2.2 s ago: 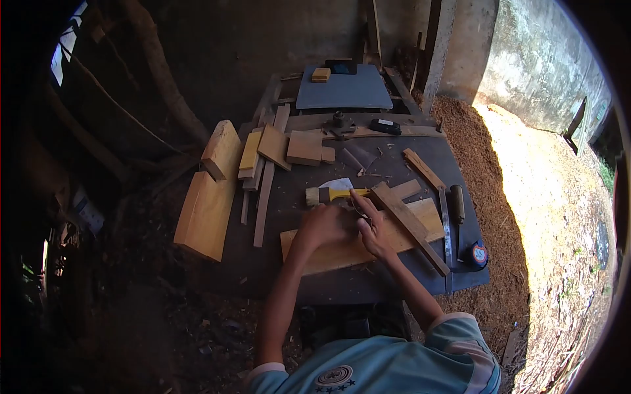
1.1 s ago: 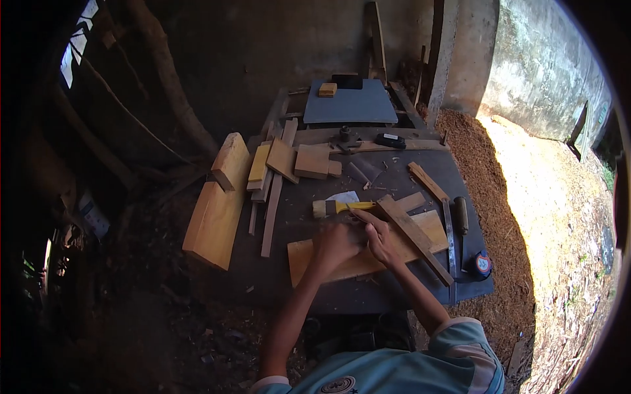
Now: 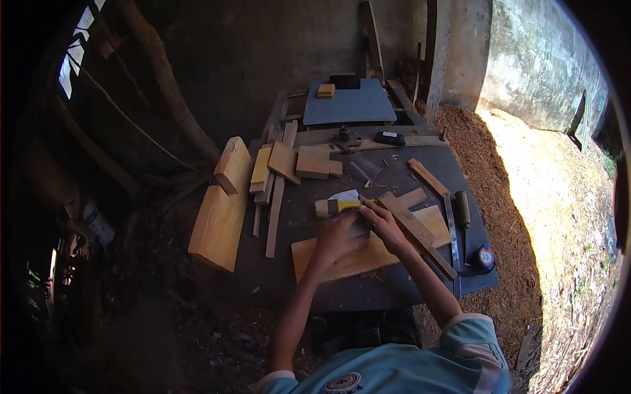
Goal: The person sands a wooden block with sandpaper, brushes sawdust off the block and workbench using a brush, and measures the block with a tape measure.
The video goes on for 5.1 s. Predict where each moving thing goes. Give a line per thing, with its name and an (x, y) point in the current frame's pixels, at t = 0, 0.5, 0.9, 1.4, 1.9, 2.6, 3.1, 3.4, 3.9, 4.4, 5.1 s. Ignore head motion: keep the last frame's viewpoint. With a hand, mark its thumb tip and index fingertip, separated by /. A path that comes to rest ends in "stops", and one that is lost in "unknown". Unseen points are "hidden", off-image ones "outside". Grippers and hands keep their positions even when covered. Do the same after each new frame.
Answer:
reddish square wooden block: (357, 231) (350, 227) (341, 240) (342, 242) (340, 244) (342, 240) stops
dark blue sandpaper: (367, 217) (354, 214) (353, 217) (346, 227) (346, 227) (347, 221) (359, 218) (360, 222) (362, 226) (362, 225) (364, 230)
left hand: (366, 236)/(361, 216) (364, 232)/(344, 206) (354, 240)/(342, 218) (352, 241)/(344, 231) (355, 241)/(345, 231) (355, 242)/(345, 230) (357, 247)/(346, 235) (356, 244)/(345, 232) (359, 241)/(347, 228) (358, 245)/(346, 232) (356, 246)/(346, 234)
right hand: (364, 208)/(360, 200) (349, 221)/(349, 202) (349, 225)/(353, 201) (343, 238)/(339, 215) (350, 236)/(341, 213) (359, 227)/(350, 208) (360, 219)/(352, 209) (363, 216)/(355, 208) (368, 214)/(355, 207) (365, 214)/(352, 209) (368, 219)/(355, 213)

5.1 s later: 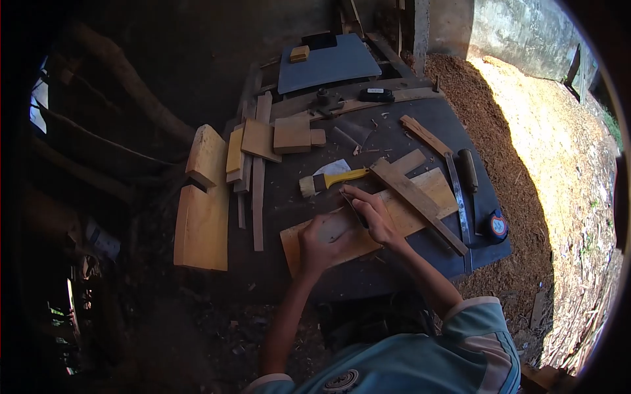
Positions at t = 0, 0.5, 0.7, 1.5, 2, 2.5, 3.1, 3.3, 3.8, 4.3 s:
reddish square wooden block: (336, 228) (324, 228) (317, 238) (309, 217) (324, 209) (324, 207) (324, 205) (326, 200) (323, 211) (322, 216)
dark blue sandpaper: (356, 210) (423, 154) (422, 152) (429, 171) stops
yellow-handled brush: (330, 179) (330, 179) (330, 179) (373, 206) (393, 202) (350, 249) (356, 236) (354, 229) (366, 206) (376, 173)
left hand: (348, 232)/(335, 219) (314, 231)/(302, 214) (315, 245)/(306, 212) (297, 214)/(298, 188) (329, 180)/(335, 180) (327, 179)/(332, 177) (312, 170)/(333, 182) (312, 170)/(328, 177) (316, 175)/(326, 176) (307, 185)/(334, 179)
right hand: (358, 200)/(342, 191) (440, 140)/(417, 137) (412, 148)/(418, 129) (381, 218)/(376, 203) (368, 208)/(362, 198) (336, 258)/(330, 254) (336, 235)/(333, 231) (332, 234)/(331, 227) (352, 205)/(350, 200) (365, 169)/(363, 167)

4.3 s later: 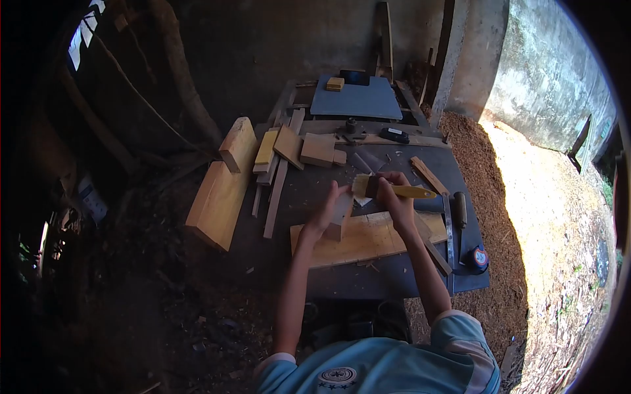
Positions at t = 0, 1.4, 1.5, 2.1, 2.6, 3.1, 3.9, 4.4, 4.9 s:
reddish square wooden block: (338, 214) (340, 210) (345, 212) (343, 207) (337, 203) (339, 208) (328, 223) (330, 215) (332, 216)
yellow-handled brush: (388, 189) (348, 239) (351, 248) (370, 234) (381, 228) (411, 180) (359, 264) (366, 241) (369, 231)
left hand: (336, 182)/(354, 188) (339, 200)/(346, 192) (350, 204)/(353, 194) (328, 200)/(330, 192) (318, 201)/(329, 194) (322, 212)/(339, 205) (299, 215)/(300, 214) (296, 215)/(310, 209) (298, 215)/(316, 205)
right hand: (382, 183)/(380, 181) (350, 242)/(336, 233) (351, 251)/(338, 239) (367, 243)/(360, 234) (373, 233)/(371, 229) (396, 189)/(397, 181) (363, 261)/(352, 251) (359, 239)/(359, 234) (362, 227)/(361, 224)

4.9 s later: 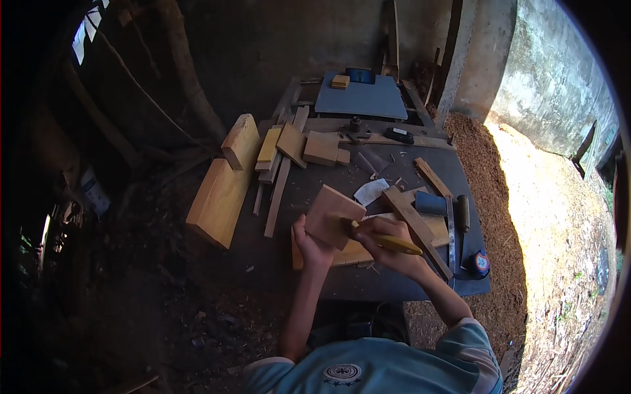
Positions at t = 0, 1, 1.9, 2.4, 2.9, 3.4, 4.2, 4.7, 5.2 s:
reddish square wooden block: (333, 217) (345, 225) (346, 229) (319, 233) (319, 236) (302, 256) (237, 282) (270, 250) (281, 248)
yellow-handled brush: (370, 235) (365, 221) (369, 252) (392, 223) (346, 261) (372, 269) (333, 237) (395, 240) (401, 226)
left hand: (299, 215)/(318, 206) (331, 230)/(327, 212) (344, 239)/(334, 218) (303, 237)/(292, 205) (308, 232)/(327, 222) (269, 252)/(301, 229) (211, 278)/(222, 243) (238, 241)/(270, 223) (251, 244)/(273, 227)
right hand: (363, 230)/(362, 227) (356, 220)/(357, 217) (359, 261)/(355, 254) (381, 222)/(380, 223) (344, 270)/(337, 259) (368, 279)/(359, 270) (336, 245)/(331, 234) (397, 240)/(393, 236) (400, 229)/(397, 221)

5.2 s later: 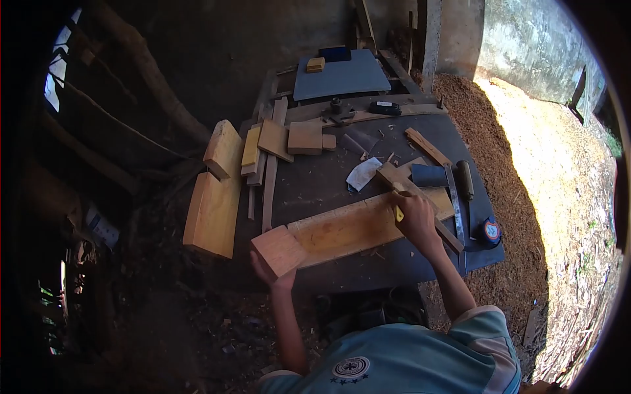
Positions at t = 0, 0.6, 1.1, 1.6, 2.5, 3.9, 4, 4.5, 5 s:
reddish square wooden block: (279, 250) (282, 278) (335, 249) (349, 229) (349, 229) (343, 229) (340, 228) (334, 231) (334, 231)
yellow-handled brush: (397, 208) (335, 235) (390, 204) stops
left hand: (248, 252)/(267, 231) (273, 297)/(270, 248) (349, 265)/(338, 223) (366, 242)/(362, 209) (365, 241)/(362, 208) (362, 241)/(355, 210) (360, 244)/(354, 210) outside outside
right hand: (397, 211)/(392, 203) (334, 236)/(333, 232) (417, 213)/(423, 201) unknown

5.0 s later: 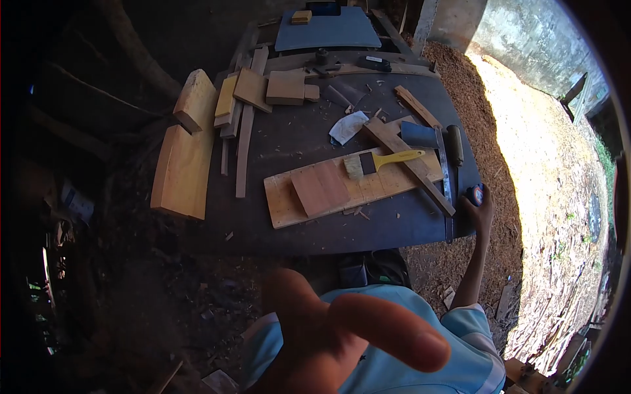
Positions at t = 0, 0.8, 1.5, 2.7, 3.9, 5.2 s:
blue tape measure: (475, 195) (475, 196) (475, 195) (407, 176) (360, 167) (353, 214)
left hand: outside outside outside (284, 163)/(294, 154) (301, 194)/(297, 192) (314, 166)/(312, 164)
right hand: (465, 198)/(481, 184) (465, 198)/(483, 184) (465, 197)/(484, 185) (411, 184)/(403, 160) (357, 164)/(355, 158) (345, 208)/(342, 210)

